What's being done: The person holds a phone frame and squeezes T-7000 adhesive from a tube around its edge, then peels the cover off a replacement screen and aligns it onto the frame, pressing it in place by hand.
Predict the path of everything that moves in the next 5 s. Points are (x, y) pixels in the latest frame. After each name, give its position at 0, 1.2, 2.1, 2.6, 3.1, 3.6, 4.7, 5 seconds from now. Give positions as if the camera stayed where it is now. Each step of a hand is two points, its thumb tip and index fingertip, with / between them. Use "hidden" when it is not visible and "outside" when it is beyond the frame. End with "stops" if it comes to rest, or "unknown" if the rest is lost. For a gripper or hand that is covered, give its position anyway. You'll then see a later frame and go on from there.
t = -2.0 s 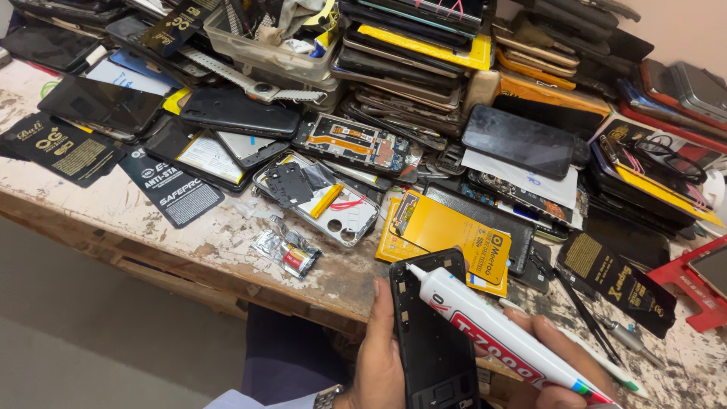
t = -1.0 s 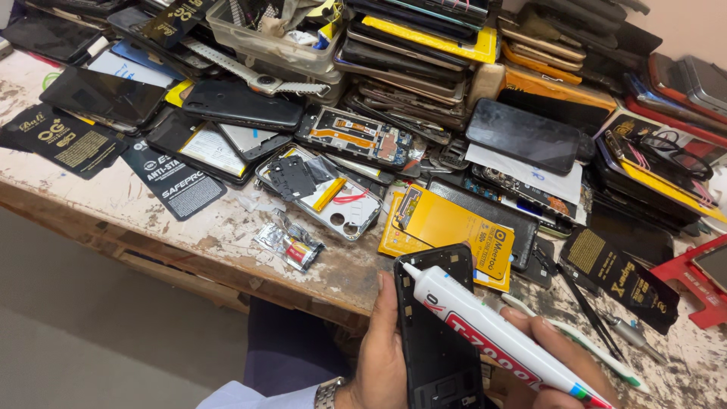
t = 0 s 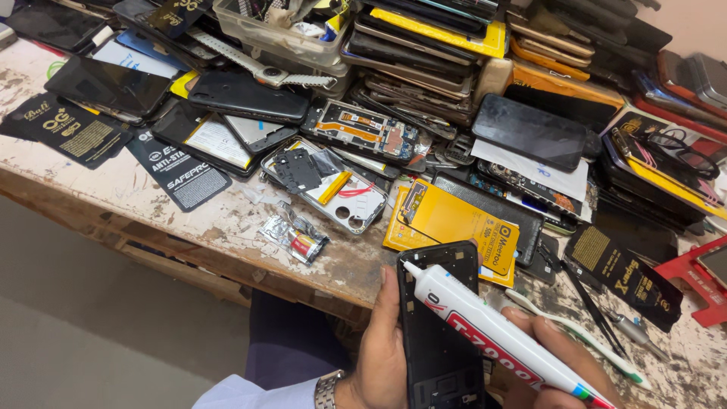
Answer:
black phone frame: (443, 332) (445, 338) (442, 334) (438, 330) (437, 329) (438, 333) (390, 348) (389, 349)
white T-7000 adhesive tube: (503, 340) (512, 340) (507, 342) (502, 343) (501, 346) (509, 350) (447, 391) (450, 391)
left hand: (387, 268)/(465, 270) (393, 264)/(475, 273) (390, 261)/(469, 264) (385, 258)/(464, 260) (382, 253)/(468, 258) (388, 250)/(467, 264) (369, 253)/(424, 315) (368, 252)/(424, 312)
right hand: (563, 374)/(545, 325) (587, 368)/(558, 326) (584, 372)/(554, 334) (561, 368)/(545, 331) (558, 376)/(539, 335) (581, 384)/(558, 339) (481, 401)/(464, 367) (483, 408)/(464, 366)

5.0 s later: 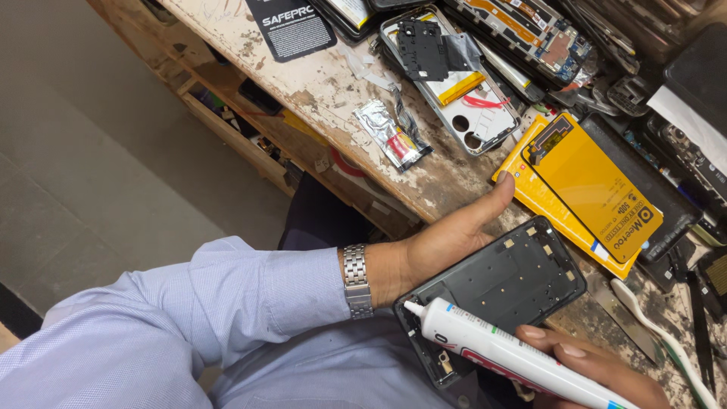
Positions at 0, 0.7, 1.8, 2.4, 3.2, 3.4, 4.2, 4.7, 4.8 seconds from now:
black phone frame: (491, 300) (490, 300) (492, 300) (517, 303) (558, 311) stops
white T-7000 adhesive tube: (528, 362) (540, 361) (550, 356) (594, 360) (638, 377) (644, 374) (655, 368) (664, 363) (671, 362)
left hand: (505, 181)/(553, 277) (503, 180)/(554, 272) (506, 179)/(562, 270) (530, 178)/(610, 269) (574, 182)/(651, 293) (568, 183)/(638, 297) (563, 182)/(642, 306) stops
right hand: (562, 394)/(560, 347) (596, 369)/(568, 345) (605, 356)/(562, 333) (633, 386)/(638, 348) (674, 404)/(679, 367) (684, 401)/(688, 364) (694, 393)/(698, 358) (708, 387)/(716, 358) (713, 387)/(722, 356)

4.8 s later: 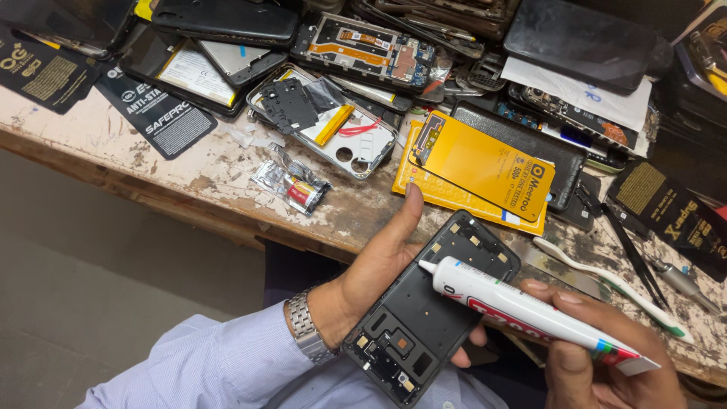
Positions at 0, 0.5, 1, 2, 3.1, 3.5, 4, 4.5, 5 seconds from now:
black phone frame: (433, 307) (434, 308) (434, 308) (432, 311) (432, 312) (434, 307) (390, 162) (401, 167) (401, 166)
white T-7000 adhesive tube: (534, 316) (546, 309) (547, 310) (557, 302) (568, 294) (560, 314) (559, 317) (519, 291) (516, 286)
left hand: (406, 190)/(501, 272) (407, 189)/(501, 279) (407, 190)/(501, 278) (408, 190)/(501, 276) (408, 192)/(505, 268) (405, 185)/(503, 267) (315, 150)/(405, 121) (340, 178)/(408, 128) (342, 174)/(413, 132)
right hand: (565, 327)/(571, 295) (577, 323)/(589, 293) (578, 325)/(586, 295) (589, 314)/(603, 287) (599, 307)/(616, 285) (595, 329)/(603, 297) (600, 331)/(596, 306) (552, 295)/(546, 279) (545, 290)/(541, 274)

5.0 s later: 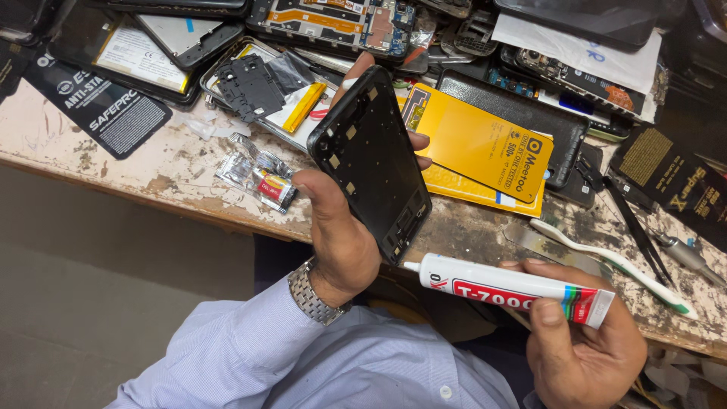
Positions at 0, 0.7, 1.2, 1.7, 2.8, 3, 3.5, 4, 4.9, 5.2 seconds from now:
black phone frame: (373, 164) (375, 162) (376, 161) (377, 161) (381, 160) (384, 159) (384, 159) (387, 189) (408, 239) (407, 231)
white T-7000 adhesive tube: (513, 289) (521, 282) (522, 277) (525, 271) (536, 253) (537, 250) (541, 247) (605, 242) (567, 231) (535, 243)
left hand: (297, 184)/(387, 119) (299, 180)/(390, 114) (300, 179)/(386, 109) (300, 178)/(386, 105) (308, 172)/(386, 98) (316, 177)/(370, 74) (311, 174)/(370, 72) (299, 152)/(404, 124) (338, 159)/(438, 167) (343, 163)/(434, 168)
right hand: (547, 293)/(541, 274) (555, 285)/(552, 267) (558, 282)/(553, 265) (559, 277)/(557, 256) (566, 259)/(569, 242) (568, 260)/(568, 245) (572, 254)/(574, 240) (638, 272)/(643, 245) (587, 265)/(619, 225) (570, 253)/(567, 222)

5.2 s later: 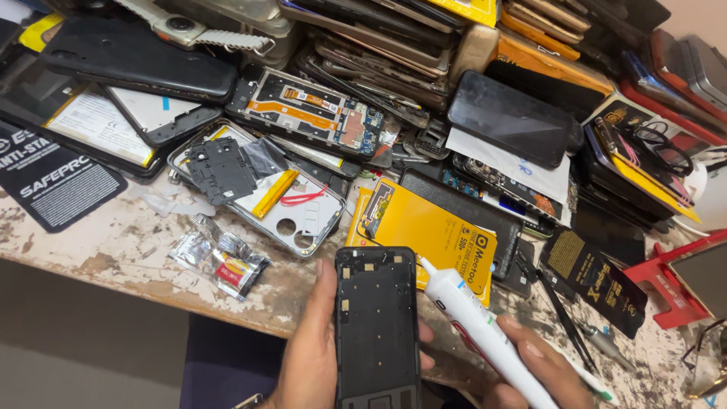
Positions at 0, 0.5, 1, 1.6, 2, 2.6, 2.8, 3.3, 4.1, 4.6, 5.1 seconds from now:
black phone frame: (378, 340) (378, 328) (380, 331) (381, 329) (381, 331) (377, 328) (375, 330) (374, 331) (375, 333) (371, 337) (397, 374)
white T-7000 adhesive tube: (491, 347) (473, 341) (470, 333) (476, 336) (473, 342) (488, 335) (477, 332) (464, 340) (465, 354) (477, 354) (521, 287)
left hand: (318, 266)/(405, 275) (318, 267)/(402, 272) (319, 271)/(402, 274) (320, 280)/(397, 271) (318, 292)/(395, 276) (319, 284)/(394, 274) (319, 286)/(394, 278) (321, 291)/(392, 283) (318, 294)/(395, 295) (306, 288)/(390, 284) (337, 300)/(427, 316)
right hand: (522, 359)/(516, 327) (496, 356)/(495, 333) (475, 358)/(499, 330) (478, 358)/(502, 330) (477, 361)/(500, 331) (493, 356)/(513, 329) (486, 358)/(506, 329) (470, 363)/(489, 331) (471, 373)/(491, 344) (486, 381)/(508, 348) (536, 323)/(564, 296)

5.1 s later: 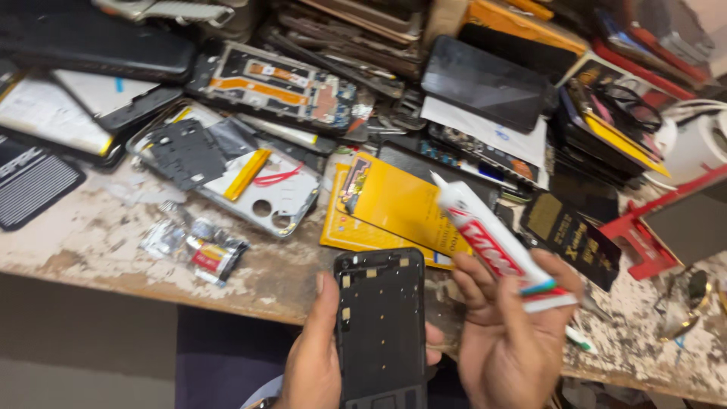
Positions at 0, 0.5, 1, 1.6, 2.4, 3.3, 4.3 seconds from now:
black phone frame: (382, 342) (398, 350) (403, 353) (392, 348) (395, 351) (426, 349) (359, 307)
white T-7000 adhesive tube: (500, 248) (477, 236) (468, 233) (459, 220) (477, 227) (597, 269) (456, 311)
left hand: (317, 275)/(409, 283) (344, 305)/(413, 298) (353, 315)/(416, 278) (335, 273)/(428, 295) (332, 268)/(435, 286) (353, 255)/(468, 254) (293, 269)/(379, 250)
right hand: (514, 281)/(541, 253) (474, 277)/(507, 237) (462, 281)/(498, 228) (472, 267)/(490, 212) (468, 288)/(503, 222) (610, 312)/(644, 277) (462, 329)/(485, 306)

